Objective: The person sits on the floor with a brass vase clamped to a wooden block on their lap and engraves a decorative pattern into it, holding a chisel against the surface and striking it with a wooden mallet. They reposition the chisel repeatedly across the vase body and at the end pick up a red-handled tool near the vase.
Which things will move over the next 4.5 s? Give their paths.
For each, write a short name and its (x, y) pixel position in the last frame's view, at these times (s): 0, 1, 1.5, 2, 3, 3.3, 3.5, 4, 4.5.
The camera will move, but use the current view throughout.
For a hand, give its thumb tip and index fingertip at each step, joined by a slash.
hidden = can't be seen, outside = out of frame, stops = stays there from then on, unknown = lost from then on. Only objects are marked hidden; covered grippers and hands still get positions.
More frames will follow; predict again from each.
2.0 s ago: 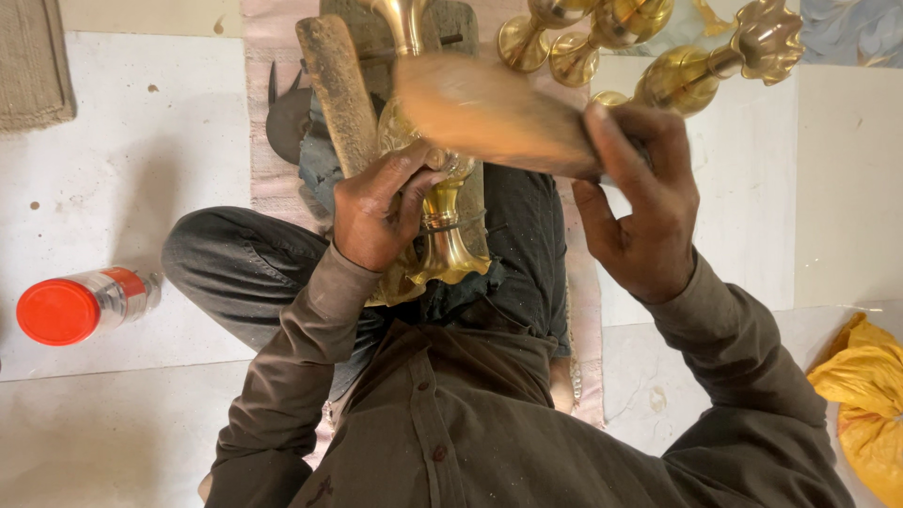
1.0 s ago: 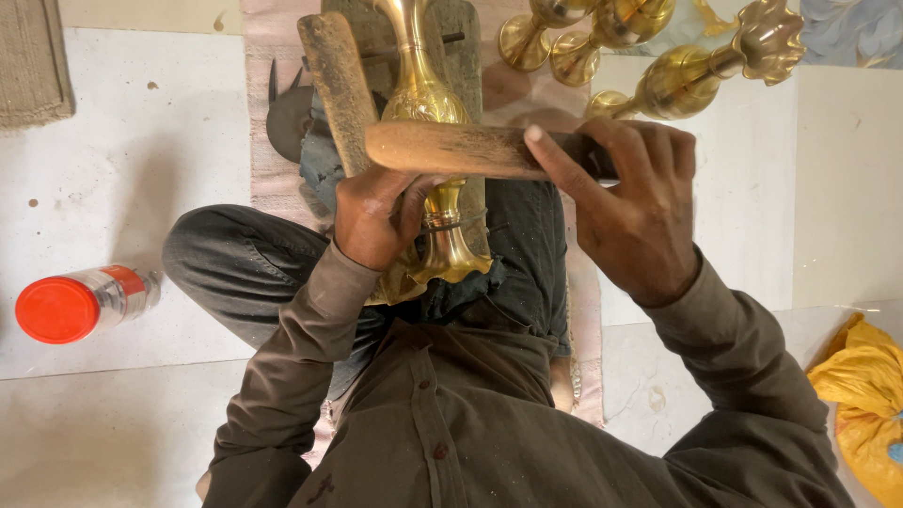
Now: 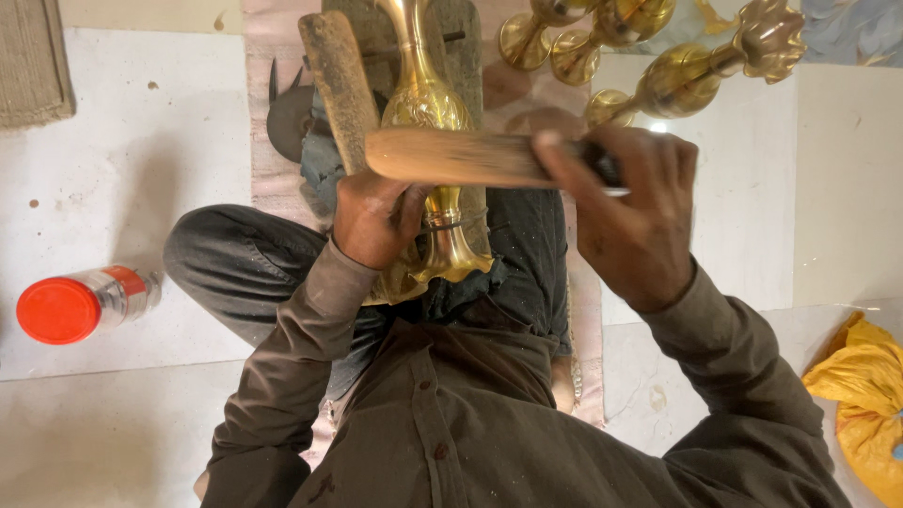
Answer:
wooden mallet: (490, 158) (521, 164) (488, 156) (494, 163) (496, 180) (553, 178) (524, 190) (547, 193) (499, 188)
left hand: (427, 178)/(434, 156) (424, 184)/(439, 153) (431, 180)/(439, 163) (424, 186)/(437, 166) (422, 188)/(439, 169) stops
right hand: (577, 171)/(546, 145) (592, 182)/(584, 142) (582, 165)/(536, 139) (573, 173)/(550, 143) (574, 176)/(558, 159) (576, 189)/(597, 145) (570, 188)/(577, 150) (587, 197)/(598, 163) (571, 188)/(552, 166)

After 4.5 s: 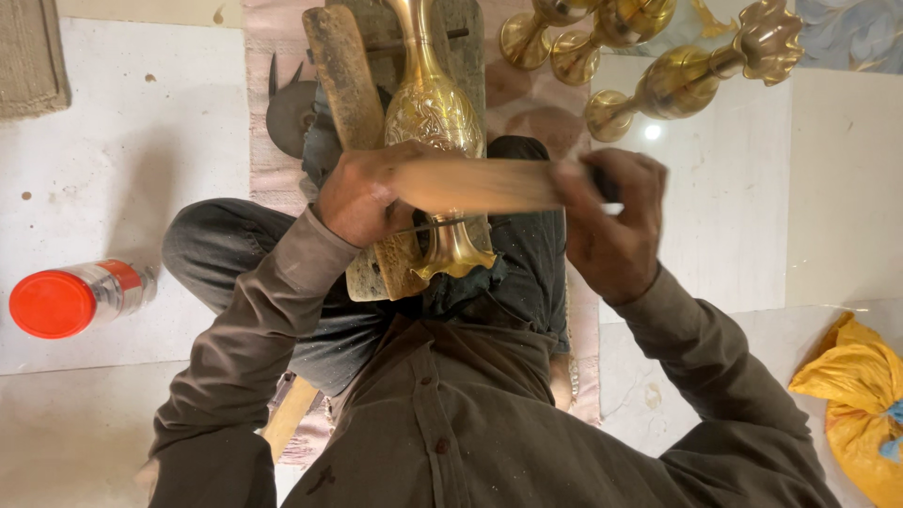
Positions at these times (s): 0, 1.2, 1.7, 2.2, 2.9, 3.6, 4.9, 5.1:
wooden mallet: (501, 185) (492, 266) (435, 314) (541, 206) (531, 184) (549, 184) (537, 182) (563, 176)
small engraving chisel: hidden (412, 195) (388, 206) (354, 158) (467, 152) (481, 166) stops
left hand: (421, 188)/(451, 164) (423, 202)/(397, 171) (398, 204)/(373, 180) (368, 167)/(350, 147) (453, 171)/(490, 135) (453, 172)/(498, 159) (461, 174)/(505, 146) (461, 174)/(506, 153)
right hand: (572, 186)/(555, 164) (480, 262)/(490, 249) (477, 283)/(478, 264) (506, 253)/(520, 239) (541, 249)/(564, 192) (556, 244)/(589, 201) (537, 250)/(559, 194) (553, 242)/(586, 196)

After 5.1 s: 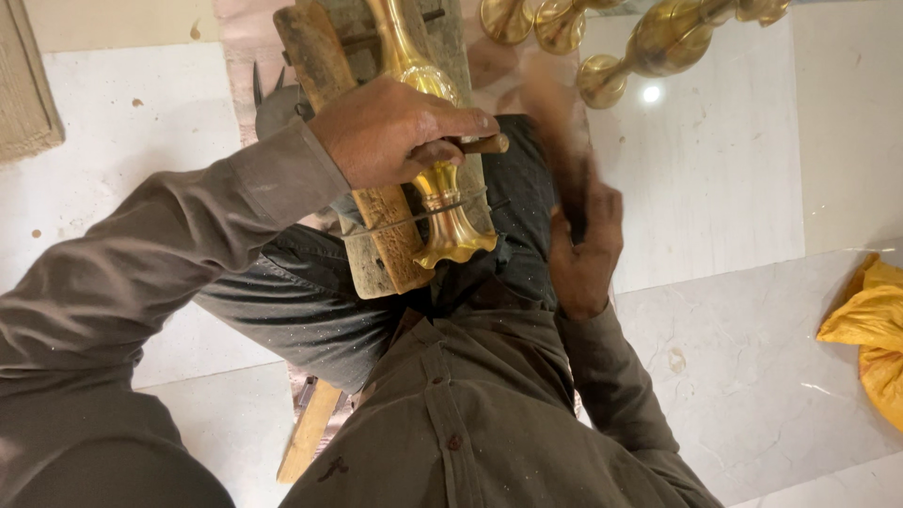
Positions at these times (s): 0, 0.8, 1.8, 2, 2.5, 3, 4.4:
wooden mallet: (560, 148) (623, 214) (582, 197) (561, 185) (590, 219) (607, 215) (593, 306)
small engraving chisel: (476, 144) (481, 168) (483, 162) (489, 163) (491, 174) (491, 173) (262, 117)
left hand: (455, 159)/(499, 132) (461, 173)/(508, 163) (460, 173)/(508, 156) (465, 173)/(515, 156) (466, 171)/(508, 167) (465, 164)/(507, 167) (274, 109)/(251, 88)
right hand: (557, 217)/(586, 166) (551, 230)/(587, 202) (551, 225)/(592, 194) (543, 231)/(582, 196) (543, 238)/(582, 205) (539, 238)/(585, 202) (571, 292)/(550, 309)

